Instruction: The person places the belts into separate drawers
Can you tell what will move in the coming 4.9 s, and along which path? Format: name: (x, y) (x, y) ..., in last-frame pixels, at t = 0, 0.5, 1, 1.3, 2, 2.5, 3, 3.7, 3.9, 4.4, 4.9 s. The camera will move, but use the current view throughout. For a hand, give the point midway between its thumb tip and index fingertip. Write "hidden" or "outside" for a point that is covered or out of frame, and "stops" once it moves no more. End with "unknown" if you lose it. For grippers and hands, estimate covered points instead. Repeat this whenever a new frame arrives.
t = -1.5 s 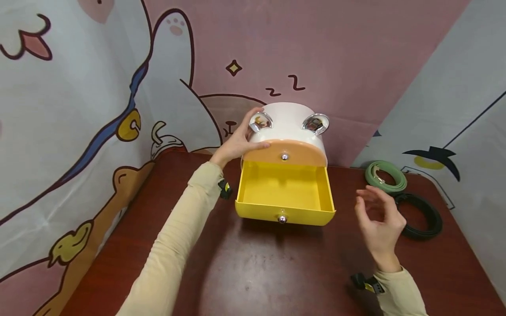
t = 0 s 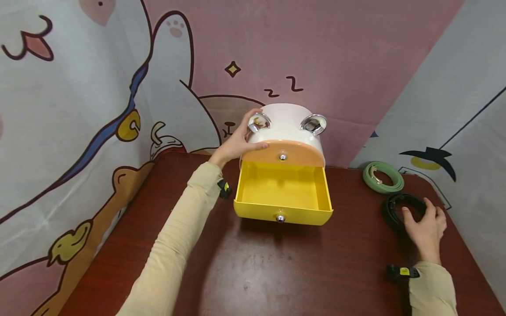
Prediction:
coiled black belt: (410, 216) (410, 216) (407, 216) (407, 217) (388, 215) (371, 216) (367, 211) (365, 200) (366, 191) (347, 181) (332, 185)
right hand: (425, 206) (440, 209) (439, 218) (438, 219) (413, 210) (394, 208) (393, 203) (392, 190) (392, 184) (373, 170) (356, 172)

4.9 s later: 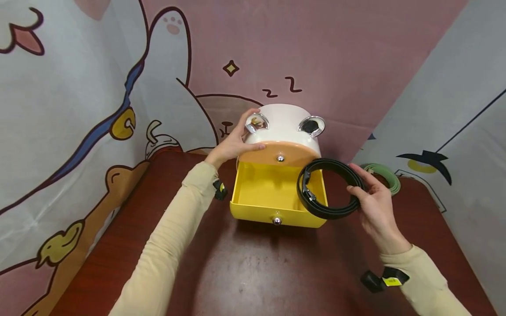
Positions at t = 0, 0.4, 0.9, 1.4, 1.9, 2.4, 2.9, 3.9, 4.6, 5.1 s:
coiled black belt: (330, 188) (311, 191) (305, 185) (291, 187) (284, 185) stops
right hand: (354, 175) (333, 177) (322, 171) (307, 175) (303, 176) (298, 177) (296, 178) (286, 202) (283, 224) (284, 229)

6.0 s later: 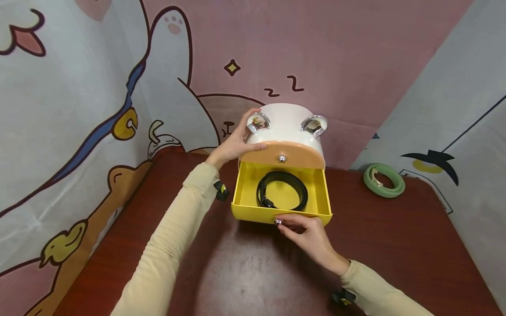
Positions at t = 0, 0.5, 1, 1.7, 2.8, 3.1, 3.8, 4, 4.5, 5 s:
yellow drawer: (281, 198) (280, 195) (280, 190) (280, 187) (280, 180) (280, 176) stops
right hand: (283, 224) (282, 218) (281, 211) (282, 202) (282, 186) (283, 184) (283, 178) stops

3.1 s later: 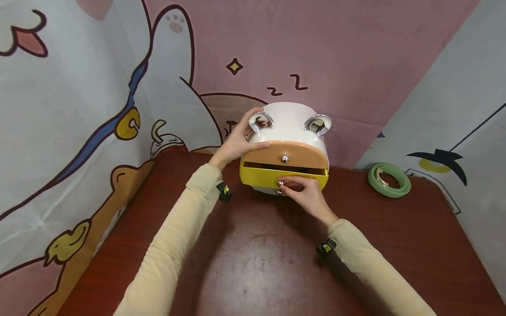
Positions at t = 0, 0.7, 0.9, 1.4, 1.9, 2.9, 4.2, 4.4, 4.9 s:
pale green drawer: (270, 190) (270, 190) (270, 190) (270, 190) (270, 190) (270, 190) (280, 187) (280, 187) (281, 191)
right hand: (286, 184) (286, 178) (287, 177) (287, 177) (288, 178) (289, 193) (282, 195) (283, 196) (283, 201)

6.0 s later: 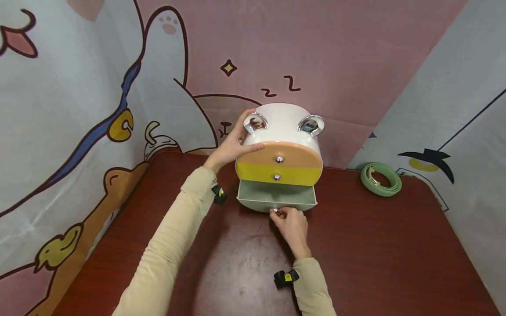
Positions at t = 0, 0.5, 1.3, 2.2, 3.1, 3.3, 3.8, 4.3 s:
pale green drawer: (277, 197) (276, 200) (276, 206) stops
right hand: (279, 216) (277, 225) (278, 237) (276, 244) (296, 218) (306, 216) (329, 214) (344, 212)

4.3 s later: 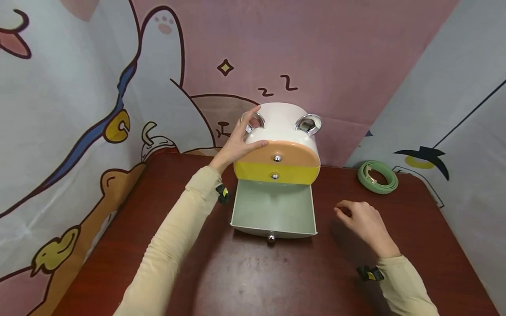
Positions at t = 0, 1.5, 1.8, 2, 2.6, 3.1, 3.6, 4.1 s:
coiled green belt: (377, 177) (378, 177) (378, 177) (374, 178) (364, 197) (364, 203) (347, 203) (338, 203)
right hand: (342, 210) (391, 183) (390, 187) (389, 188) (384, 189) (378, 190) (363, 189) (354, 190)

